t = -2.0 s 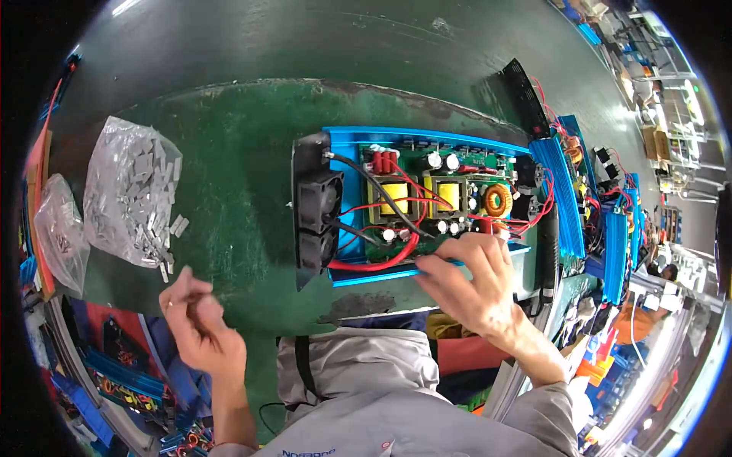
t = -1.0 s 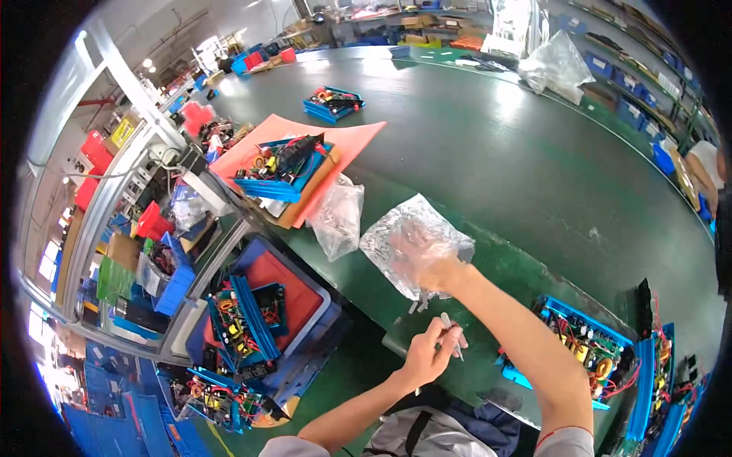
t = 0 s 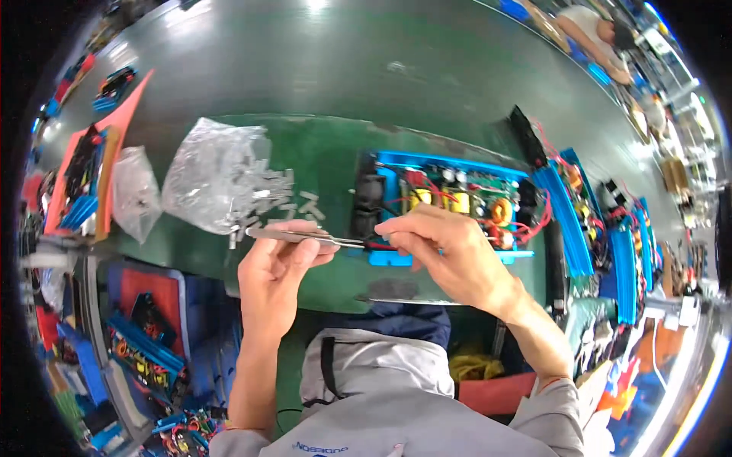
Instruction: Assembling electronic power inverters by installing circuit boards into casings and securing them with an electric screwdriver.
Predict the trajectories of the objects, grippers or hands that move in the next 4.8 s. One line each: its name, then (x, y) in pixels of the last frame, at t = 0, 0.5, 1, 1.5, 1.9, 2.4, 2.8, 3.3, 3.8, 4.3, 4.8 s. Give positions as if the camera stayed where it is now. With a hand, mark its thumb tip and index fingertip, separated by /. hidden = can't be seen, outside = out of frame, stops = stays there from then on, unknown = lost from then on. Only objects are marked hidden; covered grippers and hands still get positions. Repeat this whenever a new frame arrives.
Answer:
metal tweezers: (303, 238) (401, 246) (394, 242) (414, 235) (427, 223) (425, 222) (427, 225) (424, 221) (419, 229) (436, 257) (444, 261)
black electric screwdriver: (556, 268) (556, 268) (554, 265) (493, 337) (435, 320) (437, 316) (437, 327) (435, 320) (435, 331) (445, 347) (442, 346)
left hand: (309, 242)/(310, 226) (415, 256)/(408, 244) (397, 240)/(396, 235) (424, 239)/(428, 231) (432, 228)/(433, 215) (433, 230)/(435, 218) (434, 230)/(436, 218) (432, 228)/(432, 212) (427, 232)/(427, 225) (439, 254)/(448, 244) (444, 261)/(453, 249)
right hand: (398, 241)/(383, 230) (458, 270)/(452, 261) (548, 287)/(571, 276) (471, 364)/(476, 345) (448, 353)/(439, 341) (454, 347)/(440, 336) (455, 358)/(444, 342) (454, 349)/(437, 338) (463, 339)/(421, 350) (471, 353)/(421, 369) (461, 370)/(419, 368)

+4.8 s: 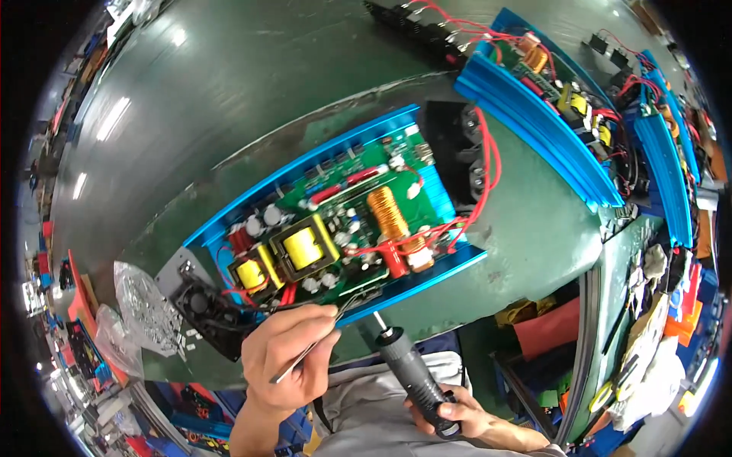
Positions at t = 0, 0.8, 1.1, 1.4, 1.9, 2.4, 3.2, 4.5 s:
blue open power inverter with circuit board: (337, 228) (337, 228) (337, 228) (337, 228) (337, 228) (337, 228) (338, 246) (312, 238)
metal tweezers: (315, 342) (336, 360) (344, 361) (346, 364) (345, 372) hidden hidden (237, 353)
black electric screwdriver: (416, 377) (387, 380) (394, 385) (398, 381) (399, 388) (527, 337) hidden (504, 285)
black dual-fan end panel: (202, 304) (202, 304) (202, 304) (202, 304) (202, 304) (202, 304) (195, 283) (191, 212)
left hand: (326, 330)/(318, 321) (339, 329)/(338, 301) (338, 329)/(340, 300) (335, 333)/(340, 301) (337, 334)/(343, 302) (165, 338)/(147, 319) (222, 307)/(185, 260) (267, 338)/(244, 324)
right hand: (439, 410)/(402, 400) (409, 414)/(394, 407) (442, 389)/(394, 404) (450, 389)/(400, 403) (436, 385)/(385, 401) (510, 378)/(509, 345) (461, 139)/(427, 126) (358, 248)/(343, 218)

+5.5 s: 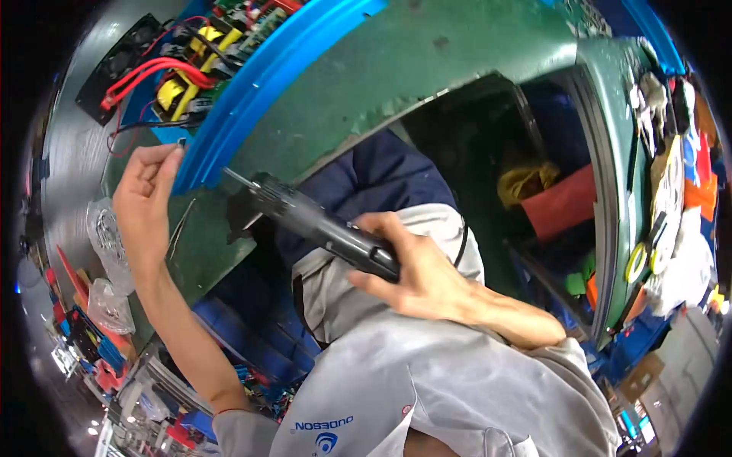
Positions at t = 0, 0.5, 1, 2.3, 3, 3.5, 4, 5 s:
black electric screwdriver: (323, 225) (309, 221) (311, 232) (392, 207) (350, 192) (342, 185) (371, 205) (386, 201)
left hand: (170, 157)/(172, 151) (176, 153)/(180, 143) (181, 156)/(187, 148) (131, 207)/(129, 205) (102, 202)/(103, 193) (201, 95)/(194, 90) (226, 115)/(217, 104) (232, 110)/(221, 102)
right hand: (358, 278)/(361, 225) (331, 276)/(339, 227) (360, 204)/(315, 265) (429, 213)/(403, 227) (405, 220)/(379, 206) (398, 208)/(369, 203) (417, 187)/(366, 245) (434, 177)/(373, 256)

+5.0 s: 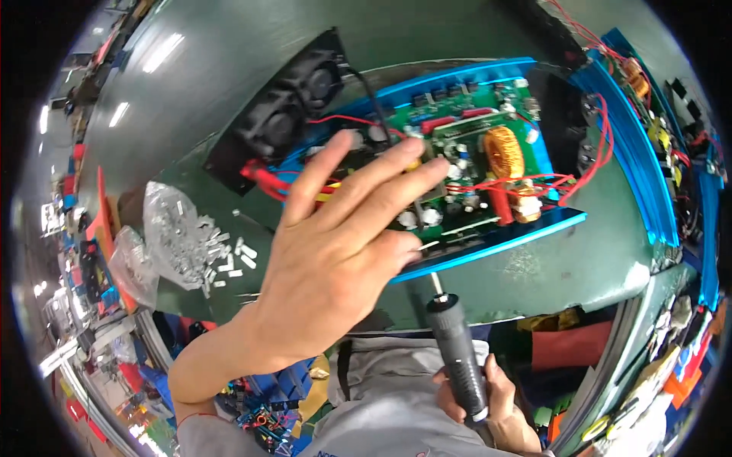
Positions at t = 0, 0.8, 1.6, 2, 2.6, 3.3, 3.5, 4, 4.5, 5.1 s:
blue open power inverter with circuit board: (440, 171) (440, 171) (440, 171) (440, 171) (440, 171) (440, 171) (440, 171) (440, 171) (440, 171) (424, 187)
black electric screwdriver: (457, 354) (448, 354) (479, 343) (426, 346) (426, 344) (429, 354) (432, 355) (439, 350) (598, 293) (610, 299)
black dual-fan end panel: (282, 111) (282, 111) (282, 111) (282, 111) (282, 111) (282, 111) (282, 111) (282, 111) (282, 111) (305, 139)
left hand: (398, 258)/(396, 252) (395, 291)/(407, 256) (242, 249)/(235, 234) (218, 232)/(217, 225) (351, 245)/(347, 234) (363, 269)/(362, 255) (356, 275)/(365, 263) (365, 289)/(377, 263) (233, 104)/(283, 110) (256, 177)/(292, 172)
right hand: (498, 354)/(423, 378) (483, 370)/(432, 369) (506, 359)/(466, 348) (454, 367)/(433, 342) (458, 359)/(424, 341) (468, 362)/(409, 364) (470, 361)/(415, 371) (477, 362)/(418, 359) (569, 328)/(602, 299) (462, 236)/(482, 207)

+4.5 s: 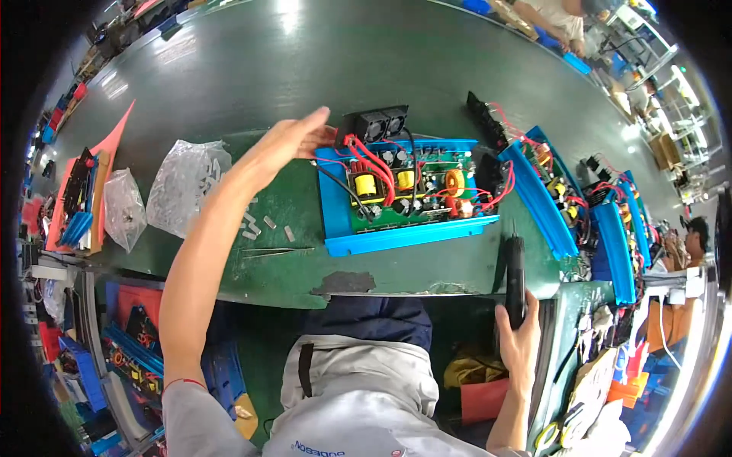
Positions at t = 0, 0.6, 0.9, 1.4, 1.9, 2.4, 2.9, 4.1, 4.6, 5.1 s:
blue open power inverter with circuit board: (406, 194) (406, 199) (413, 211) (421, 165) (436, 167) (435, 201) (419, 205) (422, 206) (429, 201) (429, 201)
black electric screwdriver: (516, 280) (555, 257) stops
black dual-fan end panel: (375, 125) (363, 147) (360, 177) (447, 195) (479, 201) (512, 239) (502, 233) (498, 221) (513, 205) (520, 199)
left hand: (322, 112)/(328, 134) (332, 153)/(342, 164) (346, 214)/(352, 213) (486, 279)/(478, 236) (391, 189)/(400, 158) (441, 234)/(424, 217) (493, 178)/(482, 183) (485, 175)/(480, 201) (484, 203)/(495, 201) (481, 183)/(487, 181)
right hand: (499, 311)/(521, 292) (427, 224)/(438, 212) (446, 227)/(454, 207) (462, 140)/(457, 129) (490, 216)/(470, 203) (527, 242)/(534, 224) (485, 239)/(511, 227) (479, 252)/(510, 214) (499, 230)/(523, 201) (512, 212)/(527, 195)

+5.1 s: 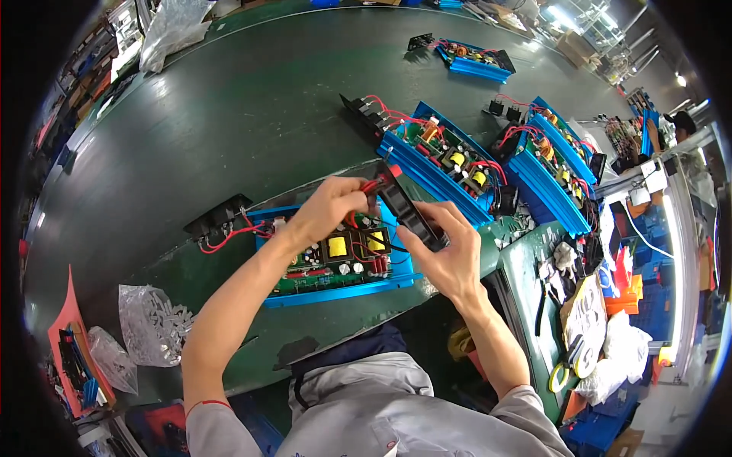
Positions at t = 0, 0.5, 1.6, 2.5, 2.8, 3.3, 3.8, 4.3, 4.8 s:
metal tweezers: (248, 342) (248, 342) (248, 342) (237, 346) (250, 369) (244, 364) (215, 351) (306, 305) (310, 306)
black dual-fan end panel: (409, 211) (420, 196) (424, 222) (408, 194) stops
left hand: (366, 211)/(375, 202) (407, 265)/(388, 247) (291, 300)/(273, 284) (233, 341)/(219, 324) (250, 354)/(239, 337) (235, 375)/(229, 361) (208, 352)/(210, 345) (313, 309)/(313, 296) (307, 302)/(305, 297)
right hand: (403, 232)/(414, 205) (409, 206)/(425, 189) (420, 234)/(442, 205) (410, 265)/(404, 252) (374, 272)/(360, 262) (250, 324)/(245, 318) (281, 330)/(275, 320) (379, 313)/(369, 306) (380, 310)/(377, 297)

